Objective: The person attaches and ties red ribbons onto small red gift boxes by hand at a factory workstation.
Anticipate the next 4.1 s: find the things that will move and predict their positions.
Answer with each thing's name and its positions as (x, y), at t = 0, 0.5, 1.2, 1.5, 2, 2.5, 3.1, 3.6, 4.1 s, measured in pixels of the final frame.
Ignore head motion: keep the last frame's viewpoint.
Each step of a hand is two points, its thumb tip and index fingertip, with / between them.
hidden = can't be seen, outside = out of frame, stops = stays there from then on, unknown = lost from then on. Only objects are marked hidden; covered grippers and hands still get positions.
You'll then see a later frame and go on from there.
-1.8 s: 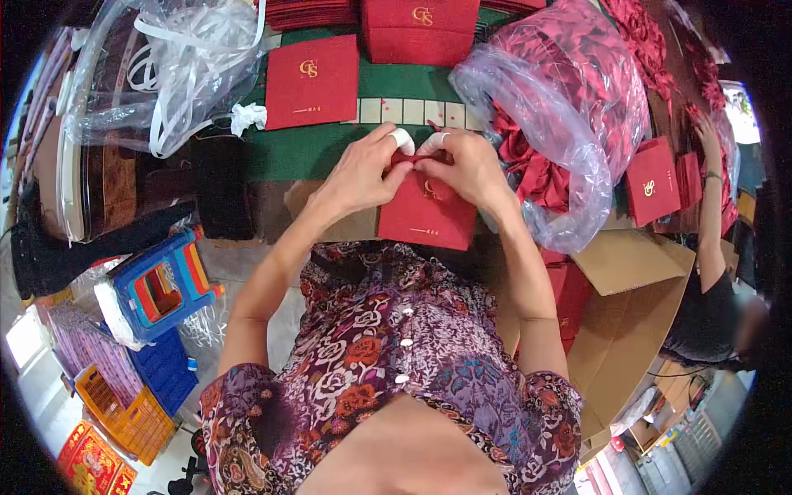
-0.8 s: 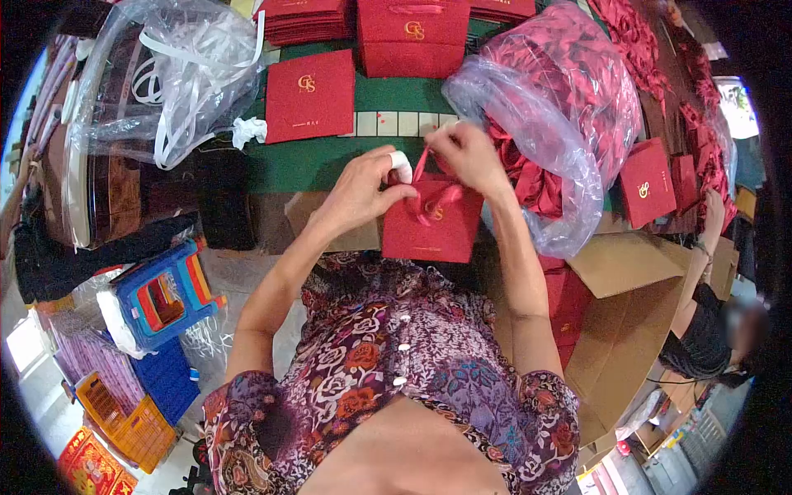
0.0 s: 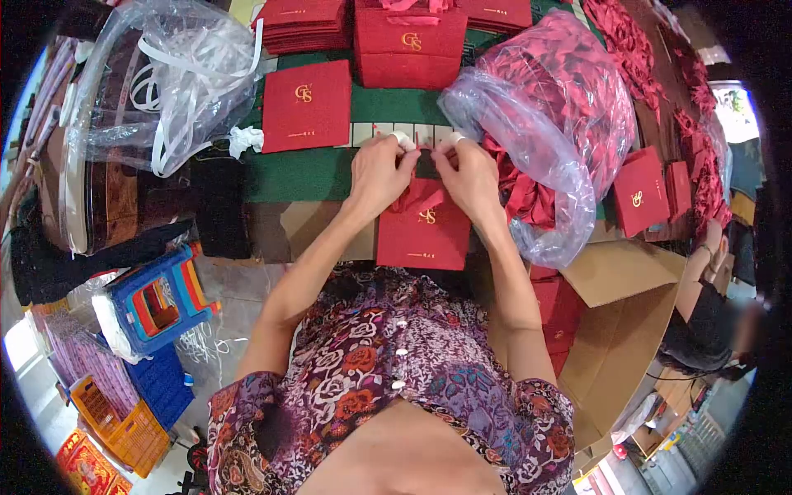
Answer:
small red paper gift bag: (423, 224) (420, 220) (414, 224) (414, 220) (405, 208) (380, 200) (393, 209) (402, 205) (399, 212)
red satin ribbon: (427, 192) (426, 187) (425, 192) (426, 181) (424, 143) (397, 131) (392, 127) (401, 128) (394, 137)
left hand: (416, 154)/(406, 153) (422, 158)/(415, 154) (422, 163)/(419, 154) (413, 159)/(409, 148) (384, 225)/(369, 178) (364, 209)/(346, 176) (432, 267)/(414, 203) (419, 226)/(413, 188) (401, 218)/(389, 190)
right hand: (439, 155)/(443, 152) (430, 149)/(425, 143) (432, 148)/(421, 146) (439, 141)/(431, 140) (443, 94)/(437, 93) (431, 138)/(452, 111) (451, 175)/(460, 158) (489, 176)/(494, 168) (459, 191)/(462, 187)

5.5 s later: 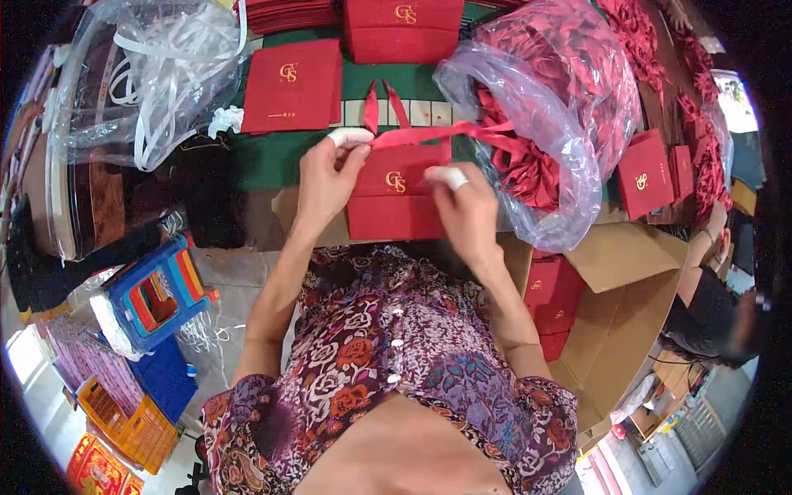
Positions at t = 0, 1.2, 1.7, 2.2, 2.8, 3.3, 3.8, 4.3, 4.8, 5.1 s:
small red paper gift bag: (396, 192) (396, 192) (400, 210) (391, 233) (394, 224) (390, 223) (374, 214) (392, 202) (386, 191) (384, 188)
red satin ribbon: (445, 151) (444, 152) (453, 143) (462, 170) (467, 168) (426, 211) (419, 215) (437, 200) (437, 190) (441, 160)
left hand: (364, 148)/(367, 139) (411, 180)/(413, 155) (404, 183)/(398, 156) (389, 195)/(389, 187) (397, 189)/(396, 177) (401, 203)/(398, 192) (399, 198)/(401, 189) (402, 180)/(397, 169) (400, 152)/(394, 140) (371, 161)/(371, 152)
right hand: (440, 183)/(433, 171) (439, 190)/(441, 177) (429, 176)/(433, 169) (408, 203)/(419, 202) (415, 194)/(421, 185) (425, 175)/(426, 165) (419, 188)/(411, 176) (411, 132)/(408, 133) (468, 194)/(471, 184) (455, 175)/(459, 178)

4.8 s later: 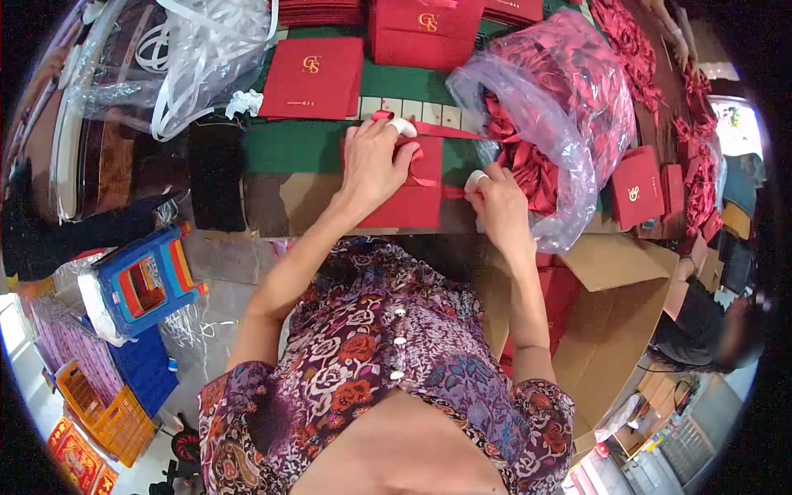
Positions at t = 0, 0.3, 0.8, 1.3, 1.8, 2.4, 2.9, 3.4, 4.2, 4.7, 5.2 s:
small red paper gift bag: (396, 183) (394, 181) (394, 181) (394, 181) (388, 177) (395, 180) (406, 183) (407, 184) (417, 196) (421, 188) (415, 188)
red satin ribbon: (443, 188) (452, 155) (443, 173) (441, 159) (436, 149) (392, 145) (400, 147) (405, 163) (429, 209) (417, 179) (413, 184)
left hand: (412, 147)/(408, 136) (387, 151)/(387, 143) (423, 212)/(439, 212) (368, 193)/(371, 187) (356, 148)/(353, 129) (366, 153)/(366, 145) (367, 152)/(367, 146) (383, 165)/(379, 151) (396, 167)/(398, 157) (395, 136)/(396, 122) (411, 130)/(404, 118)
right hand: (472, 193)/(475, 184) (465, 169)/(467, 173) (450, 152)/(453, 153) (384, 193)/(382, 173) (387, 155)/(388, 148) (386, 163)/(392, 156) (394, 160)/(400, 153) (417, 138)/(419, 130) (407, 143)/(406, 146) (444, 128)/(451, 129) (445, 131)/(449, 127)

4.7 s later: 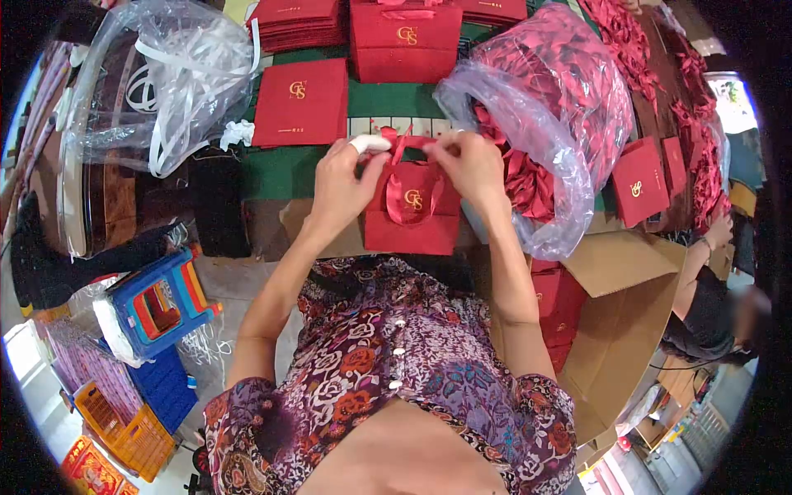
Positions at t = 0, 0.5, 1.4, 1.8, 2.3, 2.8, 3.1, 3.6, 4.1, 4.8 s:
small red paper gift bag: (413, 208) (408, 208) (423, 195) (428, 211) (413, 238) (407, 30) (405, 41) (404, 44) (414, 32) (412, 34)
red satin ribbon: (391, 135) (391, 135) (410, 136) (416, 138) (436, 136) outside outside hidden hidden hidden
red satin ribbon: (410, 198) (408, 201) (426, 192) (439, 186) (446, 164) outside (405, 3) (402, 11) outside (412, 4)
left hand: (384, 157)/(383, 144) (401, 147)/(394, 136) (397, 151)/(385, 123) (410, 225)/(395, 166) (392, 246)/(381, 191) (377, 39)/(365, 11) (383, 58)/(344, 27) (386, 64)/(332, 28) (391, 52)/(341, 18) (309, 78)/(300, 48)
right hand: (433, 144)/(442, 143) (435, 147)/(439, 141) (448, 135)/(446, 139) (457, 118)/(452, 120) (477, 108)/(467, 102) (454, 147)/(454, 132) (451, 166)/(450, 149) (441, 120)/(463, 81) (446, 138)/(478, 100) (427, 178)/(423, 156)

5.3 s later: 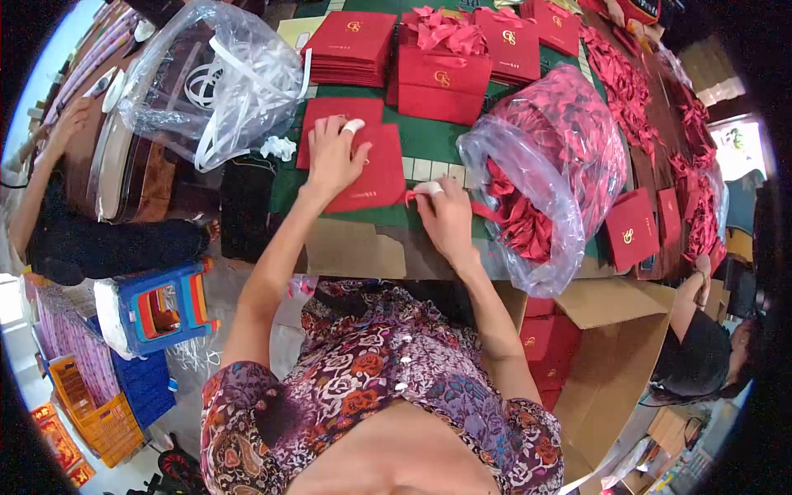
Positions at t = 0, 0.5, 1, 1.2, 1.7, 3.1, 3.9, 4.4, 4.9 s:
small red paper gift bag: (364, 168) (418, 222) (417, 222) (417, 222) (417, 222) (418, 229) (412, 225) (422, 232) (417, 225)
red satin ribbon: (464, 203) (463, 218) (440, 215) (443, 209) (451, 208) (446, 201) (463, 250) (456, 216) (445, 220)
left hand: (365, 145)/(359, 121) (436, 202)/(434, 180) (429, 207)/(433, 206) (435, 212)/(439, 211) (424, 199)/(423, 177) (433, 206)/(431, 191) (443, 219)/(442, 207) (441, 214)/(435, 199) (430, 198)/(426, 183)
right hand: (422, 198)/(423, 191) (452, 214)/(457, 210) (446, 224)/(454, 210) (439, 224)/(445, 207) (446, 204)/(452, 202) (450, 207)/(455, 201) (449, 203)/(446, 207) (462, 182)/(461, 178) (444, 216)/(443, 214)

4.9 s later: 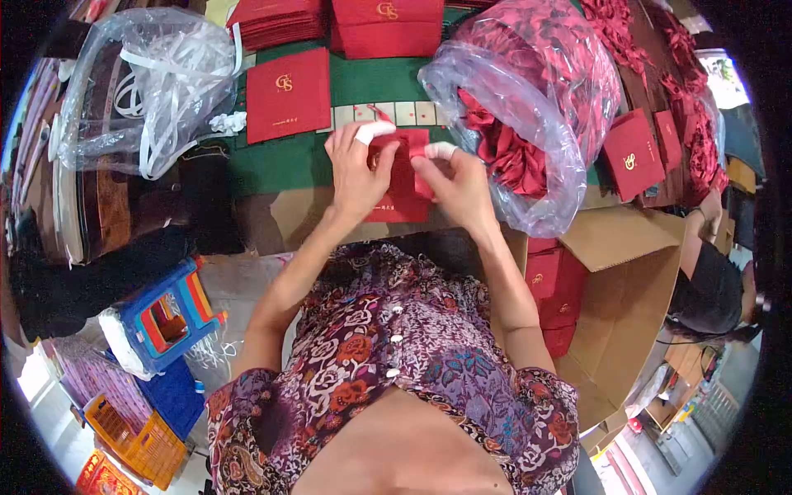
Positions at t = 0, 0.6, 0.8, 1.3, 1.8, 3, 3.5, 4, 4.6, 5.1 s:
small red paper gift bag: (389, 177) (381, 173) (381, 173) (381, 173) (380, 177) (401, 191) (408, 204) (402, 198) (399, 195) (396, 192)
red satin ribbon: (418, 167) (415, 175) (400, 166) (395, 137) (391, 138) (406, 193) (414, 192) (404, 180) stops
left hand: (397, 144)/(388, 128) (375, 207)/(379, 203) (359, 191)/(368, 181) (356, 162)/(355, 149) (349, 144)/(345, 133) (376, 169)/(371, 160) (383, 176)/(377, 165) (368, 132)/(358, 124) (388, 129)/(379, 128) (393, 134)/(378, 114)
right hand: (416, 162)/(415, 160) (436, 150)/(439, 148) (432, 159)/(445, 141) (377, 173)/(376, 158) (374, 151)/(380, 144) (390, 153)/(394, 158) (383, 129)/(388, 133) (394, 131)/(404, 127) (396, 120)/(394, 115) (396, 117)/(393, 119)

